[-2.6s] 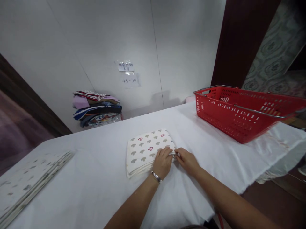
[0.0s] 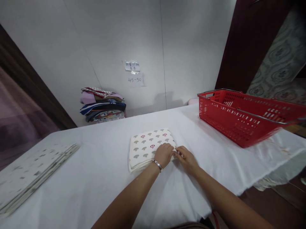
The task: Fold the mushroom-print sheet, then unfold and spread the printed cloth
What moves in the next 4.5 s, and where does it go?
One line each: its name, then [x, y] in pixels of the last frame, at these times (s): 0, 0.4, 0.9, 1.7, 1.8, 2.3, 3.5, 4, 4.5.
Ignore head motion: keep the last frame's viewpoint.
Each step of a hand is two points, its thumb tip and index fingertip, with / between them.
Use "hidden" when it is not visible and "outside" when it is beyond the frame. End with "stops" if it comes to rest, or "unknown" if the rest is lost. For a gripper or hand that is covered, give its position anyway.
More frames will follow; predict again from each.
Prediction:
left hand: [173, 152]/[173, 153] [172, 152]/[175, 152] [175, 154]/[176, 156] [169, 158]/[172, 153] [161, 160]/[165, 154] [132, 167]/[140, 159] [131, 174]/[135, 170] [128, 168]/[133, 165] [129, 173]/[134, 168]

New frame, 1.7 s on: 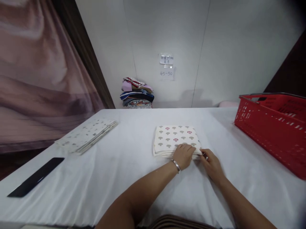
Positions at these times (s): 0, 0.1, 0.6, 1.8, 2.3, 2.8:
left hand: [192, 154]/[196, 150] [183, 153]/[188, 149] [156, 151]/[164, 146] [154, 155]/[158, 154] [153, 150]/[157, 148] [153, 154]/[157, 152]

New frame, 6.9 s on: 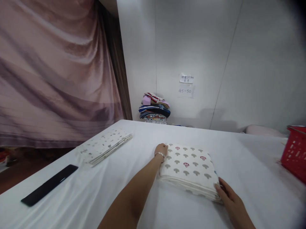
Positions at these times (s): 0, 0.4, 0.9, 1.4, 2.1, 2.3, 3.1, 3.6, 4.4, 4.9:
left hand: [167, 147]/[168, 149] [170, 144]/[168, 147] [167, 150]/[167, 150] [166, 163]/[164, 163] [168, 153]/[164, 155] [169, 150]/[165, 152] [169, 144]/[168, 146] [178, 162]/[176, 153] [183, 181]/[185, 178] [183, 177]/[184, 180]
right hand: [218, 186]/[219, 180] [217, 186]/[219, 180] [218, 186]/[219, 180] [218, 183]/[219, 180] [213, 173]/[215, 174] [209, 166]/[211, 168] [205, 150]/[208, 155] [198, 170]/[198, 160] [200, 185]/[195, 182] [198, 184]/[194, 183]

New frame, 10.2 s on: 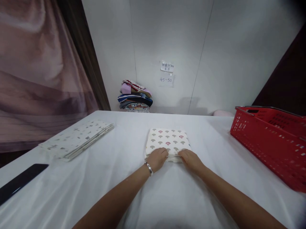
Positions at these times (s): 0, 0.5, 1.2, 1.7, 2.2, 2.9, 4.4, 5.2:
folded cream mushroom-print sheet: [169, 144] [168, 143] [169, 144] [169, 145] [169, 145] [167, 145] [169, 148] [168, 158]
left hand: [167, 157]/[168, 157] [165, 156]/[169, 154] [164, 157]/[169, 156] [164, 158]/[167, 157] [166, 151]/[164, 152] [168, 150]/[164, 143] [156, 137]/[150, 138] [148, 154]/[143, 147]
right hand: [182, 157]/[179, 157] [181, 157]/[178, 156] [183, 159]/[178, 157] [184, 160]/[178, 158] [184, 162]/[177, 160] [170, 147]/[171, 141] [183, 144]/[189, 139] [166, 151]/[168, 142]

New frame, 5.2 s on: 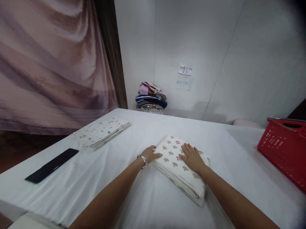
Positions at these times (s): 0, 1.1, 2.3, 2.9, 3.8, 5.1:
left hand: [161, 155]/[157, 148] [152, 155]/[150, 157] [154, 157]/[149, 161] [151, 154]/[151, 154] [149, 152]/[149, 155] [153, 153]/[154, 155]
right hand: [180, 156]/[182, 147] [175, 177]/[170, 170] [158, 156]/[157, 159] [156, 158]/[154, 158] [156, 152]/[156, 153] [153, 160]/[152, 158]

